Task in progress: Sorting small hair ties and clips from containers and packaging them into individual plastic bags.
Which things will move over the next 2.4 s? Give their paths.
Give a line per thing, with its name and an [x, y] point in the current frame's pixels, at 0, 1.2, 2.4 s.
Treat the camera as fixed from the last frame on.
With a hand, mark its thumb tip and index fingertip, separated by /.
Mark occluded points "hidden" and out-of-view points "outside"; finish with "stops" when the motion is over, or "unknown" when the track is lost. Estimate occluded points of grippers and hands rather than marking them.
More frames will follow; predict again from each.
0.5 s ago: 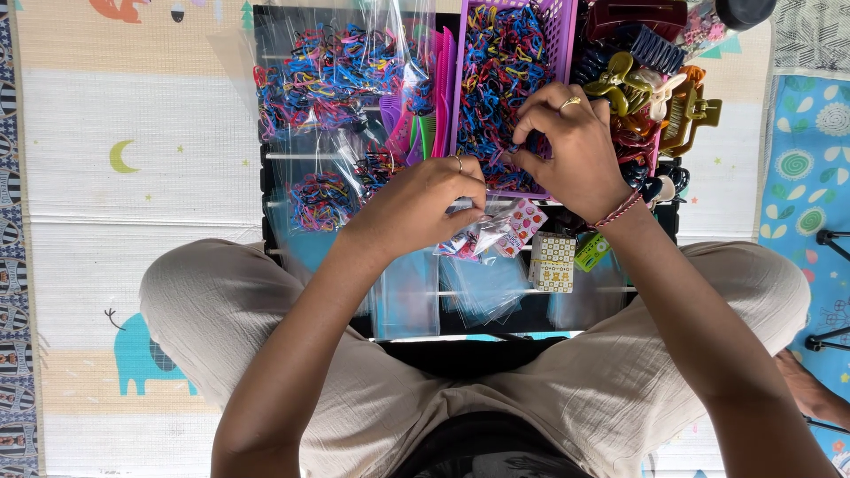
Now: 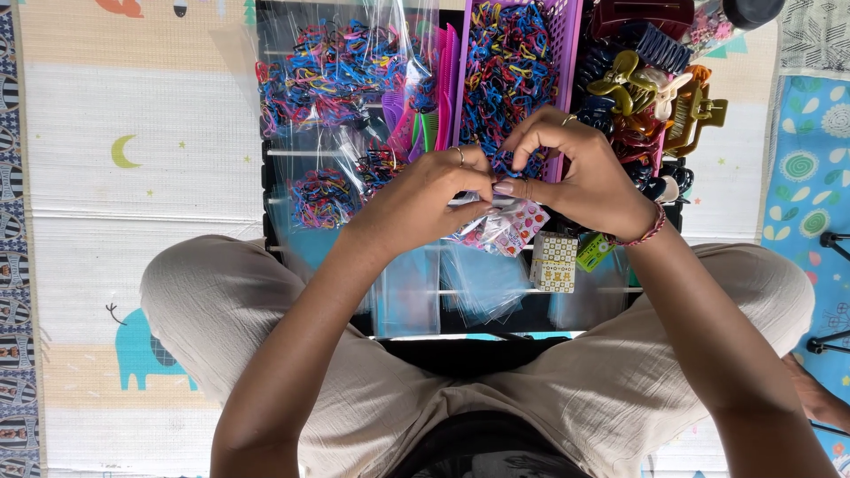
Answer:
right hand: [499, 185]/[517, 171] [505, 167]/[515, 146] [519, 153]/[529, 150]

